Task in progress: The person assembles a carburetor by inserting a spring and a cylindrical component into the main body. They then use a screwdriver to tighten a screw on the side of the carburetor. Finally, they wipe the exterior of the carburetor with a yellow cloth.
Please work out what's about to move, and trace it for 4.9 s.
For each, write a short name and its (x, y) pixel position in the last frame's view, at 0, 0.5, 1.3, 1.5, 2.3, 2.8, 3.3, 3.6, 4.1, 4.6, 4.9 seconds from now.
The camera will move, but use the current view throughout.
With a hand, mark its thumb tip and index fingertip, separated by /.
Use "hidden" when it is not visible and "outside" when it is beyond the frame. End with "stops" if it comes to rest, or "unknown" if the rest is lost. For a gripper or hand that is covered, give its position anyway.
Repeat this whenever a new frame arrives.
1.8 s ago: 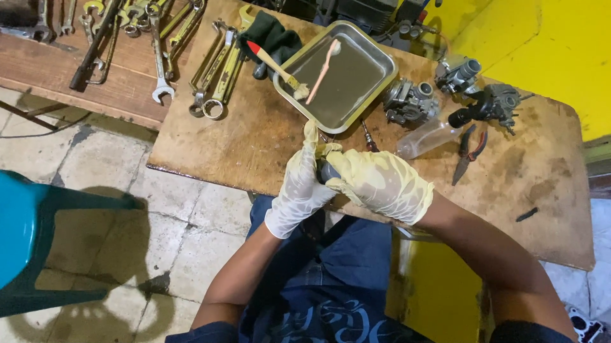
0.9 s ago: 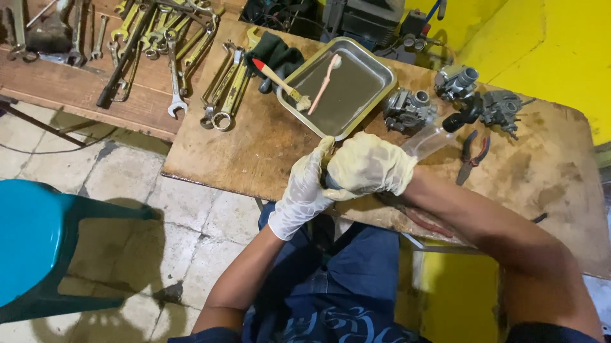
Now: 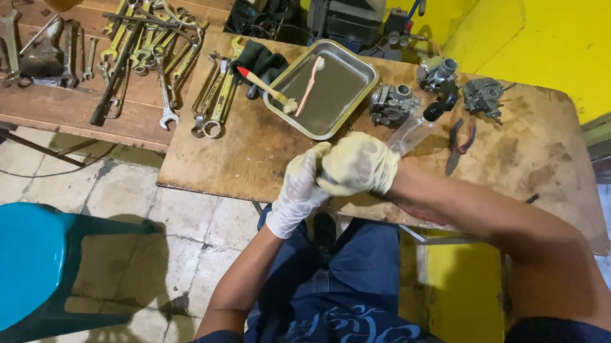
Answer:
silver carburetor with round cap: (323, 175) (322, 173) (327, 174) (325, 172) (324, 184) (320, 177) (311, 172) (316, 170) (326, 178) (324, 183) (324, 189)
left hand: (344, 180)/(330, 147) (349, 190)/(326, 136) (353, 180)/(331, 137) (344, 172)/(330, 135) (339, 218)/(328, 137) (313, 208)/(302, 136) (309, 209)/(308, 145) (329, 195)/(303, 152) (336, 201)/(312, 157) (333, 199)/(311, 163) (329, 200)/(316, 170)
right hand: (312, 186)/(338, 170) (314, 193)/(337, 164) (328, 167)/(342, 170) (322, 171)/(331, 165) (326, 173)/(339, 178) (328, 159)/(340, 169) (334, 153)/(340, 167) (352, 152)/(346, 163) (354, 147)/(341, 142) (355, 154)/(335, 148) (348, 146)/(340, 174)

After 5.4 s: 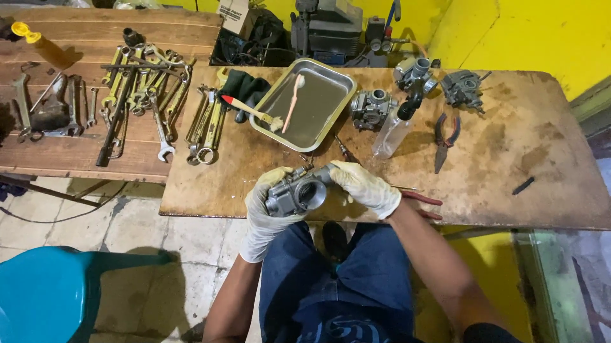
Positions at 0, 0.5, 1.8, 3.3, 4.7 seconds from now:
silver carburetor with round cap: (299, 192) (294, 182) (299, 187) (306, 195) (466, 140)
left hand: (309, 209)/(281, 170) (303, 195)/(270, 163) (311, 203)/(278, 163) (321, 215)/(288, 173) (329, 197)/(314, 165)
right hand: (329, 169)/(326, 179) (322, 188)/(312, 154) (332, 183)/(329, 170) (340, 162)/(333, 169) (464, 164)/(467, 175)

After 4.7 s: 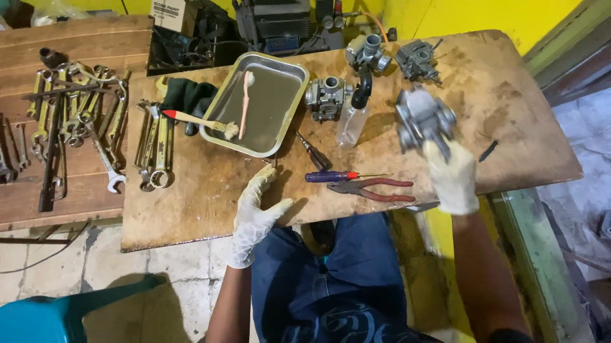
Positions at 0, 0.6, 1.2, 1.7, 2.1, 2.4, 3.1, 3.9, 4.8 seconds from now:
silver carburetor with round cap: (425, 120) (385, 98) (387, 107) stops
dark grey carburetor: (418, 61) (418, 61) (418, 61) (412, 56) (429, 55) (470, 67) (289, 150) (250, 110) (235, 109)
left hand: (296, 204)/(276, 172) (301, 206)/(285, 178) (300, 205)/(285, 179) (294, 199)/(280, 178) (292, 201)/(283, 180) (291, 198)/(282, 180) (269, 189)/(242, 147) (233, 96)/(250, 85) (193, 100)/(221, 83)
right hand: (427, 144)/(432, 155) (380, 120)/(402, 105) (403, 106)/(407, 114) (401, 68)/(411, 44) (418, 66)/(433, 42) (459, 78)/(487, 48) (289, 179)/(296, 130) (261, 141)/(260, 105) (266, 124)/(265, 110)

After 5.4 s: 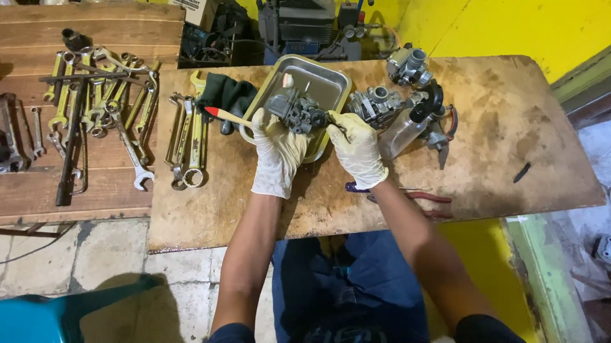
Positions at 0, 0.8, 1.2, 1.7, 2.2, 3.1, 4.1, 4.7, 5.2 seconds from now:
dark grey carburetor: (297, 111) (294, 115) (288, 114) (283, 112) (277, 115) stops
dark brown-handled screwdriver: hidden hidden (347, 156) (357, 156) (338, 152) (335, 151) (332, 157) (335, 155) (338, 156)
left hand: (260, 103)/(284, 91) (296, 111)/(292, 102) (292, 104)/(287, 96) (303, 114)/(276, 98) (295, 131)/(256, 114) (309, 121)/(264, 107) (306, 119)/(253, 107) (299, 126)/(254, 117) (307, 118)/(251, 112)
right hand: (328, 124)/(329, 119) (325, 128)/(328, 117) (347, 168)/(358, 163) (361, 165)/(360, 158) (345, 158)/(340, 154) (344, 156)/(335, 153) (339, 157)/(330, 156) (342, 155)/(332, 151) (345, 152)/(335, 153)

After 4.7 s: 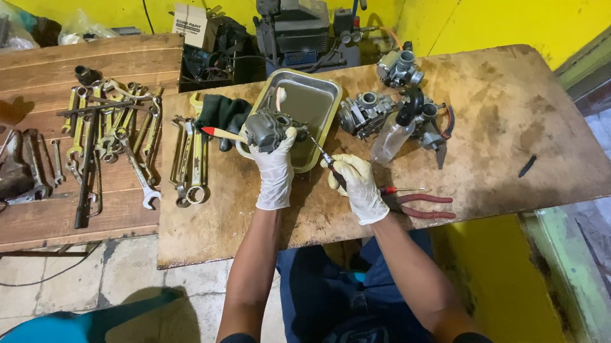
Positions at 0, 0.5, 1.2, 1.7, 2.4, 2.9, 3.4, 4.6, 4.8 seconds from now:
dark grey carburetor: (271, 131) (273, 131) (279, 131) (279, 134) (293, 177) (309, 225) (304, 231) (292, 214) (298, 218)
dark brown-handled screwdriver: (330, 163) (333, 164) (330, 153) (335, 157) (362, 206) (375, 206) (356, 205) (323, 220) (324, 220)
left hand: (293, 138)/(250, 132) (299, 130)/(247, 128) (284, 129)/(253, 127) (301, 130)/(270, 125) (318, 177)/(295, 166) (297, 220)/(310, 209) (284, 215)/(314, 211) (292, 213)/(239, 194) (325, 245)/(258, 185)
right hand: (334, 163)/(325, 160) (336, 161)/(327, 162) (334, 161)/(337, 147) (335, 161)/(337, 149) (348, 206)/(350, 196) (355, 216)/(361, 203) (345, 210)/(344, 195) (310, 221)/(315, 212) (312, 222)/(316, 213)

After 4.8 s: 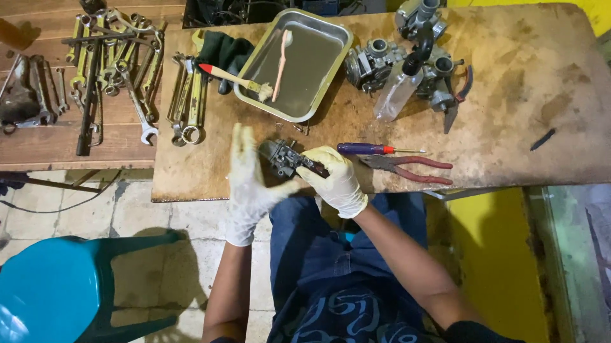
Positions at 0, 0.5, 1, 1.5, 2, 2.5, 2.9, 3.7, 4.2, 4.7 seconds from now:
dark brown-handled screwdriver: (311, 166) (344, 150) (328, 149) (306, 159) (294, 160) (281, 160) (287, 163) hidden hidden hidden
left hand: (307, 188)/(245, 121) (307, 184)/(256, 125) (310, 183)/(263, 126) (310, 182)/(265, 129) (307, 179)/(268, 130) (308, 177)/(270, 131) stops
right hand: (299, 166)/(305, 158) (336, 154)/(348, 136) (319, 157)/(336, 130) (294, 164)/(302, 142) (286, 143)/(280, 167) (277, 151)/(282, 130) (278, 170)/(280, 151) (291, 163)/(286, 144) (286, 177)/(277, 173) (268, 144)/(278, 169)

